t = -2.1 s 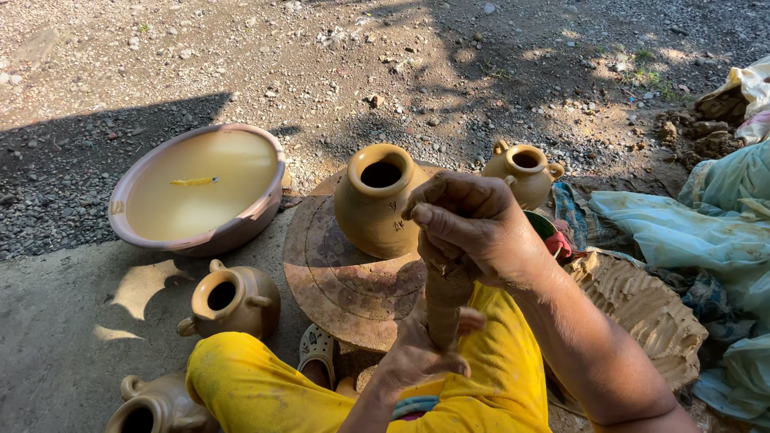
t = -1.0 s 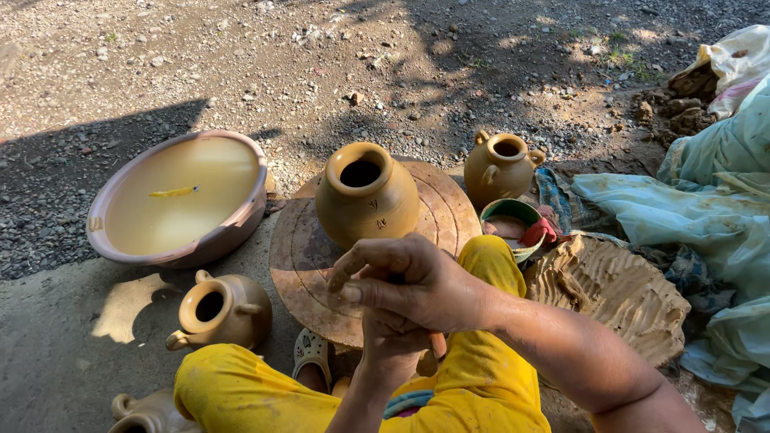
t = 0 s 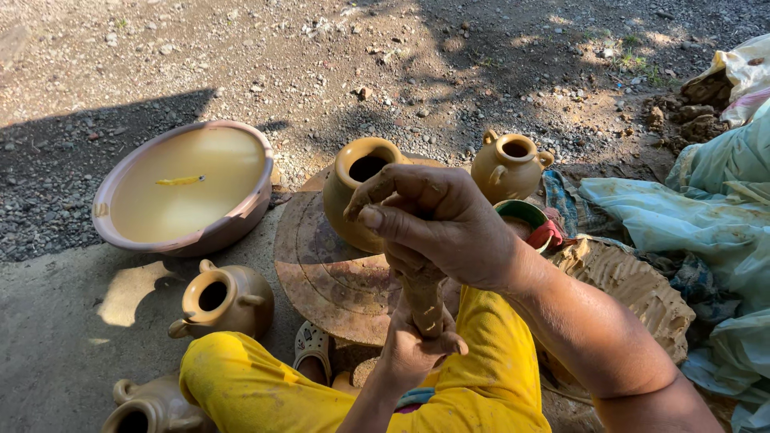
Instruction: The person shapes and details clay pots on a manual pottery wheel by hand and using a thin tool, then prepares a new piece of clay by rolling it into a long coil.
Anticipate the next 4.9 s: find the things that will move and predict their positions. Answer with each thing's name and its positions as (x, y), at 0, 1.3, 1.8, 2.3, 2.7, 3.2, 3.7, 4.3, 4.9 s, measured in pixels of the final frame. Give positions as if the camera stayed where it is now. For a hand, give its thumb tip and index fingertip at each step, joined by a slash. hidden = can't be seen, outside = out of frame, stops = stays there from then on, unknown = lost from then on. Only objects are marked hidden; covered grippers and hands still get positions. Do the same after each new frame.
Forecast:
brown clay coil: (422, 292) (434, 273) (422, 278) (420, 315) (422, 301) (429, 283) (428, 281) (425, 271) (428, 254)
left hand: (470, 349)/(445, 291) (464, 346)/(450, 345) (445, 303)/(445, 259) (451, 302)/(426, 251) (450, 312)/(412, 231) (459, 302)/(437, 245) (456, 317)/(432, 263) (458, 316)/(443, 283) (461, 322)/(445, 295)
right hand: (375, 215)/(356, 215) (414, 157)/(393, 160) (386, 229)/(364, 208) (366, 257)/(344, 254) (379, 228)/(352, 232) (382, 200)/(350, 200) (382, 178)/(348, 184) (385, 148)/(352, 154) (389, 116)/(355, 123)

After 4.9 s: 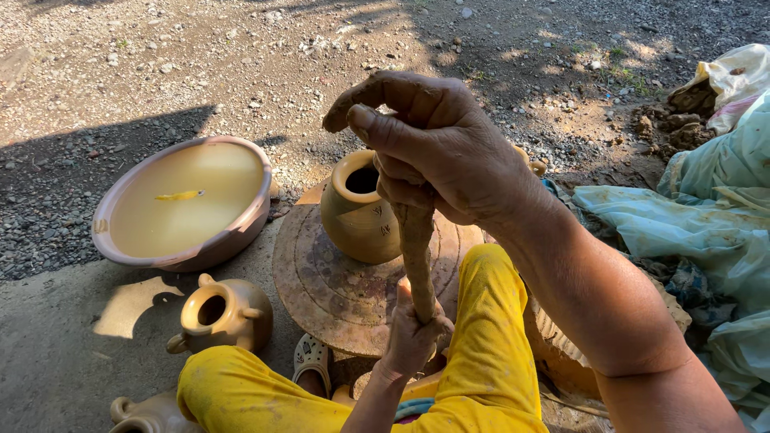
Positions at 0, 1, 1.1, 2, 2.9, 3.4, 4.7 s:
brown clay coil: (416, 255) (423, 254) (423, 254) (412, 285) (414, 263) (414, 249) (409, 218)
left hand: (454, 323)/(437, 297) (459, 333)/(441, 290) (456, 334)/(435, 289) (435, 264)/(370, 180) (443, 262)/(406, 207) (448, 300)/(404, 218) (452, 303)/(429, 283)
right hand: (366, 118)/(334, 127) (380, 102)/(348, 115) (383, 107)/(350, 120) (367, 198)/(336, 214) (366, 162)/(333, 177) (368, 114)/(330, 130) (340, 7)/(314, 35)

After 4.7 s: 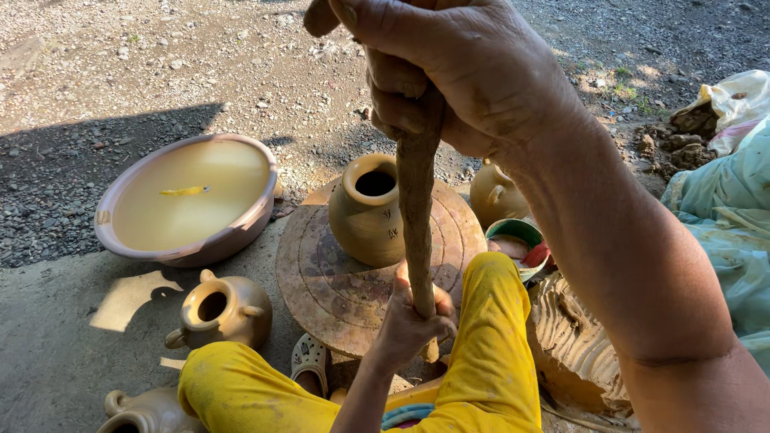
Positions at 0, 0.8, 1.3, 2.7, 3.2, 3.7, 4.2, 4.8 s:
brown clay coil: (416, 223) (415, 203) (402, 195) (373, 190) (374, 181) (391, 185) (405, 196) (405, 200)
left hand: (457, 313)/(434, 292) (450, 336)/(445, 298) (442, 314)/(392, 260) (424, 294)/(371, 234) (424, 274)/(401, 252) (437, 298)/(411, 278) (425, 307)/(404, 255) (437, 214)/(392, 173)
right hand: (356, 3)/(328, 33) outside/(429, 21) outside/(377, 32) outside/(332, 37) outside/(347, 25) outside/(374, 1) outside/(386, 3) (389, 84)/(367, 66)

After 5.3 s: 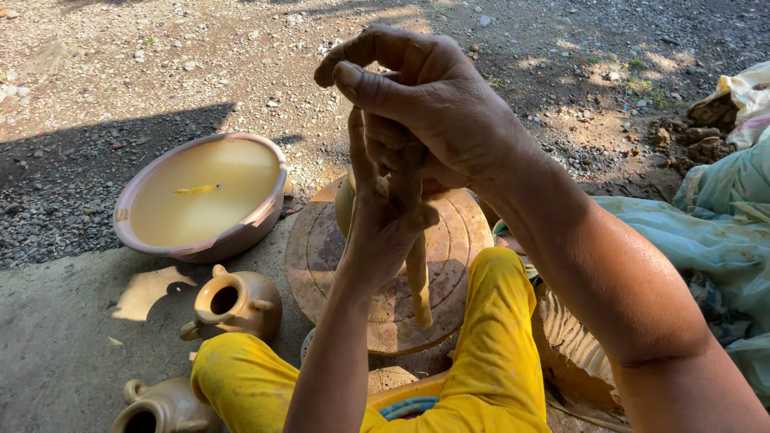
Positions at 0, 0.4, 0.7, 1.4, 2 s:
brown clay coil: (410, 223) (407, 227) (403, 222) (393, 205) (394, 193)
left hand: (426, 200)/(377, 129) (435, 239)/(368, 161) (436, 258)/(377, 181) (434, 271)/(400, 235) (433, 282)/(407, 253)
right hand: (348, 77)/(327, 79) (341, 75)/(320, 73) (325, 66)/(307, 62) (308, 21)/(296, 24) outside/(351, 30)

